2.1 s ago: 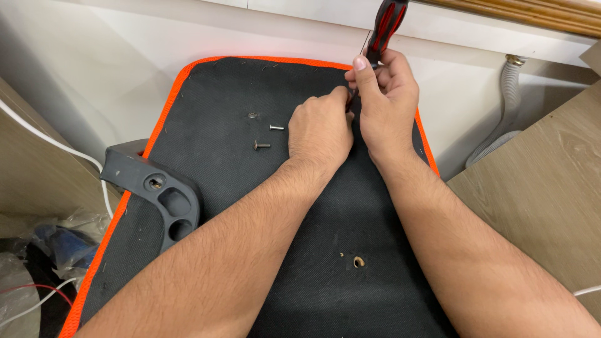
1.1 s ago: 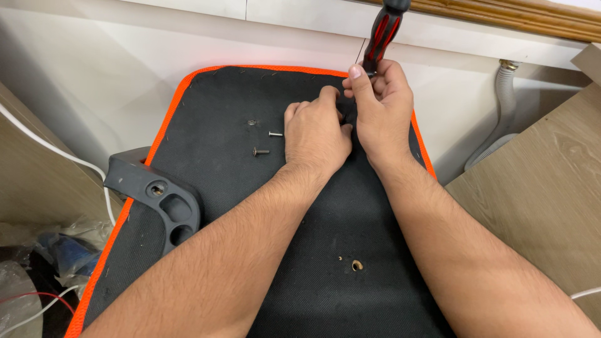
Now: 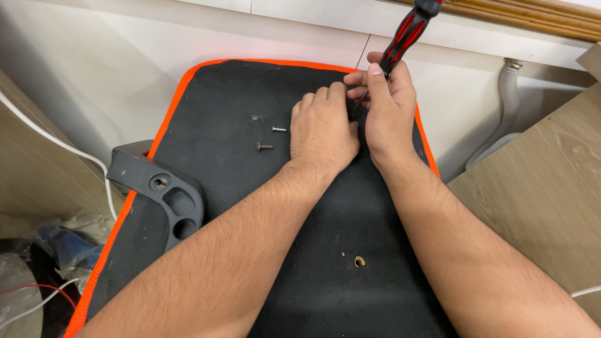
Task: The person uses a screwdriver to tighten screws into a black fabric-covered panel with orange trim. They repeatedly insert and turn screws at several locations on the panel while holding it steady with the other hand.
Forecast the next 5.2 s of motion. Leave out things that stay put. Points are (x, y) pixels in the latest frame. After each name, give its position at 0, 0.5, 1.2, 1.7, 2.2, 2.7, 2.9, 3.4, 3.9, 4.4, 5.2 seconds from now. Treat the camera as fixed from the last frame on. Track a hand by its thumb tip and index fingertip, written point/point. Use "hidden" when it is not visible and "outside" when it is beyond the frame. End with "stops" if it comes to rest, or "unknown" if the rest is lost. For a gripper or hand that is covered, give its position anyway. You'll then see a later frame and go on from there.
red and black screwdriver: (393, 54) (395, 57) (397, 61) (397, 63) (397, 62) (396, 60) (398, 56) (403, 62) (387, 49) (388, 51) (380, 55)
left hand: (354, 127)/(341, 101) (358, 132)/(346, 109) (363, 133)/(352, 107) (360, 130)/(341, 113) (367, 132)/(350, 113) (361, 131)/(343, 115) (362, 131)/(351, 109) (346, 110)/(351, 114) (357, 105)/(353, 100) (365, 103)/(344, 95) (351, 117)/(344, 112)
right hand: (376, 65)/(368, 56) (372, 69)/(369, 58) (367, 69)/(379, 52) (369, 67)/(379, 52) (369, 67)/(378, 53) (376, 64)/(377, 51) (391, 59)/(378, 50) (394, 60)/(382, 46) (381, 56)/(365, 45) (372, 59)/(363, 55) (365, 68)/(360, 57)

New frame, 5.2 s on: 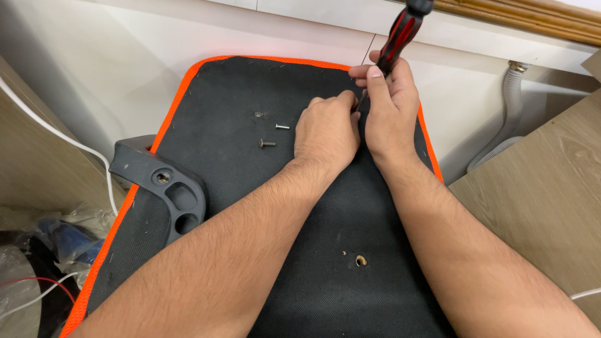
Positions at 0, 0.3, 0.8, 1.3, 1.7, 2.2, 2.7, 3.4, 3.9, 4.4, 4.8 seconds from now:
red and black screwdriver: (390, 54) (383, 55) (392, 59) (395, 59) (388, 63) (398, 59) (402, 59) (396, 56) (393, 58) stops
left hand: (358, 117)/(351, 111) (355, 124)/(349, 111) (350, 121)/(351, 108) (351, 126)/(346, 105) (360, 128)/(349, 103) (368, 138)/(358, 100) (370, 144)/(359, 97) (366, 126)/(354, 104) (371, 128)/(357, 107) (372, 133)/(358, 112) (370, 127)/(363, 110)
right hand: (374, 67)/(370, 57) (366, 69)/(374, 64) (368, 67)/(371, 54) (371, 74)/(367, 63) (363, 70)/(370, 69) (370, 67)/(373, 63) (381, 64)/(375, 60) (375, 62)/(365, 64) (376, 63)/(369, 68) (378, 67)/(372, 76) (376, 69)/(380, 71)

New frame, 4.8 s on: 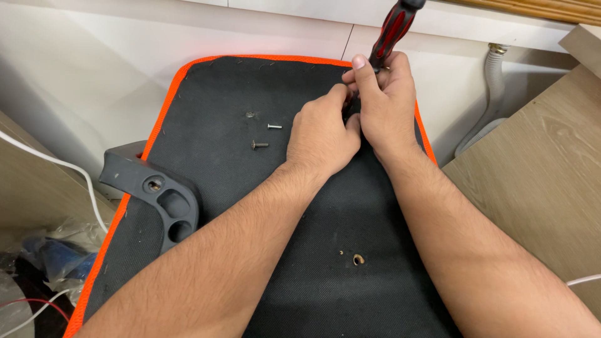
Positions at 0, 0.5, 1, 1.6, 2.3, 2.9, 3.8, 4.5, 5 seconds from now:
red and black screwdriver: (381, 51) (378, 47) (372, 45) (379, 45) (364, 42) (364, 44) (375, 49) (373, 45) (369, 47)
left hand: (359, 119)/(350, 102) (350, 114)/(349, 102) (343, 117)/(343, 105) (351, 108)/(344, 111) (347, 107)/(340, 105) (344, 113)/(337, 104) (345, 106)/(336, 110) (351, 98)/(341, 102) (346, 104)/(338, 104)
right hand: (361, 59)/(366, 61) (354, 58)/(351, 71) (355, 62)/(363, 58) (358, 58)/(354, 52) (346, 60)/(351, 57) (343, 64)/(357, 63) (348, 60)/(350, 65) (355, 62)/(354, 58) (348, 64)/(355, 68)

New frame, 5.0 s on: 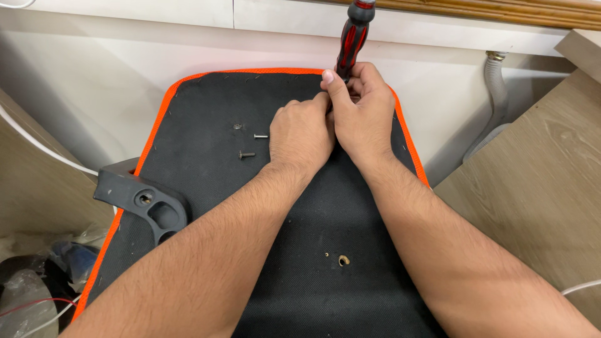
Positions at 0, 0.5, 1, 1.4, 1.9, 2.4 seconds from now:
red and black screwdriver: (347, 56) (347, 54) (350, 38) (331, 42) (354, 56) (341, 57)
left hand: (332, 112)/(324, 113) (335, 120)/(325, 116) (332, 117)/(320, 118) (326, 118)/(319, 113) (328, 118)/(322, 113) (329, 105)/(330, 98)
right hand: (327, 73)/(337, 77) (329, 71)/(334, 76) (335, 45)/(339, 23) (313, 26)/(303, 45) (331, 42)/(335, 46) (319, 51)/(318, 47)

